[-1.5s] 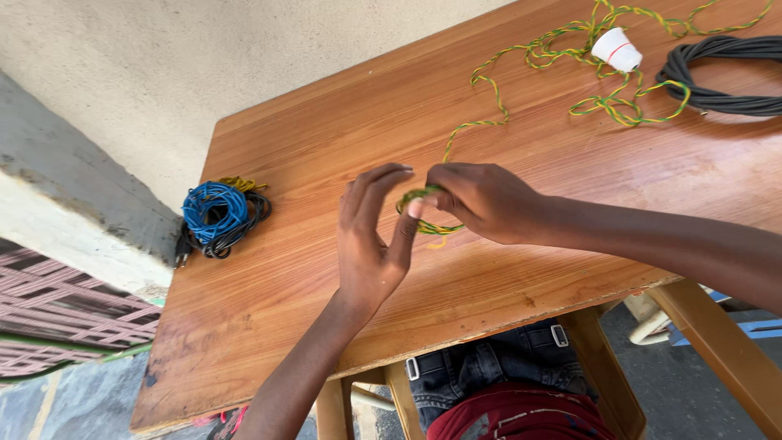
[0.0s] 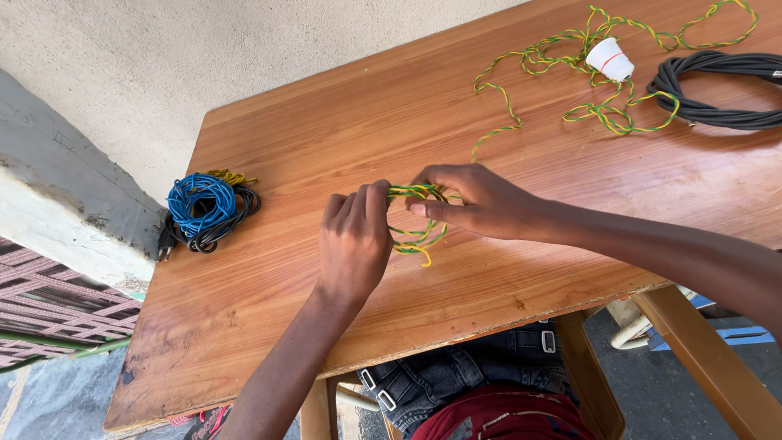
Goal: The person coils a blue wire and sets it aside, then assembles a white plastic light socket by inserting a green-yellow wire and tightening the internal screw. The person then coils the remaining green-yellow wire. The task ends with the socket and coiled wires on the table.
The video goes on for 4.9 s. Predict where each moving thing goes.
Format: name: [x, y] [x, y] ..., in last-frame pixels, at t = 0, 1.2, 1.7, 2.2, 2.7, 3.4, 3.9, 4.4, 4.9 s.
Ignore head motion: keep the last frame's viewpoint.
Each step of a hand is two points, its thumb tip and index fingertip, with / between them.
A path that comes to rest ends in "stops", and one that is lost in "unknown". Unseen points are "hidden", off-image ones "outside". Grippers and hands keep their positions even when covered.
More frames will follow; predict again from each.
green-yellow twisted wire: [415, 214] [410, 198] [414, 217] [377, 197] [383, 203] [388, 206] [390, 208] [399, 217] [373, 204]
left hand: [376, 212]/[382, 192] [378, 200]/[379, 171] [392, 208]/[393, 197] [346, 182]/[350, 190] [357, 185]/[360, 192] [369, 184]/[379, 194] [392, 205]/[390, 188] [393, 194]/[396, 204] [350, 180]/[362, 193]
right hand: [422, 211]/[419, 204] [419, 199]/[426, 206] [428, 203]/[429, 208] [430, 229]/[410, 198] [418, 218]/[414, 214] [426, 225]/[418, 212] [424, 222]/[418, 203] [422, 235]/[406, 155] [431, 209]/[434, 184]

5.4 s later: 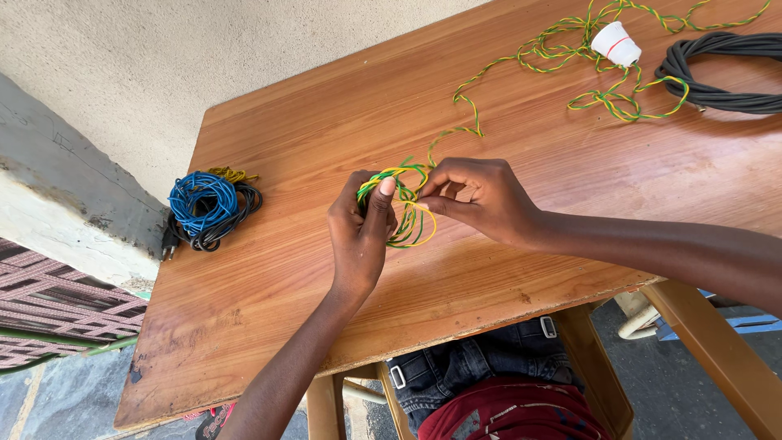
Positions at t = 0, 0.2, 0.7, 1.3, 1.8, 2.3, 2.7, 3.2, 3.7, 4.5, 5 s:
green-yellow twisted wire: [398, 203] [402, 205] [401, 205] [414, 194] [417, 207] [416, 198] [408, 199] [414, 204] [402, 193] [405, 201] [426, 185]
left hand: [389, 182]/[394, 190] [395, 186]/[399, 192] [408, 188]/[396, 186] [399, 183]/[372, 155] [390, 205]/[393, 188] [390, 188]/[400, 200] [378, 181]/[389, 203] [409, 192]/[395, 152] [370, 177]/[368, 156] [383, 185]/[390, 180] [399, 179]/[406, 183]
right hand: [425, 204]/[427, 196] [423, 203]/[447, 182] [444, 188]/[446, 149] [422, 180]/[423, 189] [423, 200]/[428, 212] [418, 192]/[419, 200] [419, 178]/[420, 203] [420, 200]/[420, 195] [417, 189]/[418, 191] [422, 211]/[412, 202] [442, 150]/[448, 181]

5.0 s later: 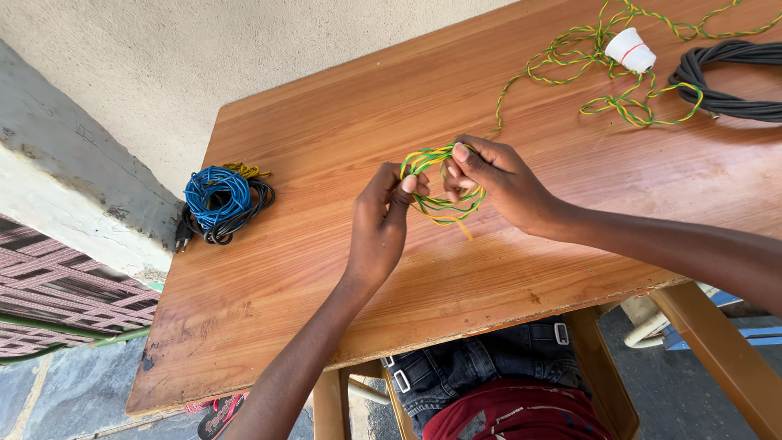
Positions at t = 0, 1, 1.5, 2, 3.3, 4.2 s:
green-yellow twisted wire: [440, 183] [426, 203] [420, 184] [439, 209] [426, 190] [424, 208]
left hand: [414, 176]/[420, 181] [398, 189]/[399, 179] [394, 182]/[389, 172] [439, 203]/[432, 175] [410, 185]/[391, 150] [399, 197]/[400, 178]
right hand: [458, 148]/[462, 179] [434, 190]/[414, 201] [437, 180]/[428, 179] [446, 197]/[449, 188] [450, 181]/[429, 163] [431, 208]/[426, 188]

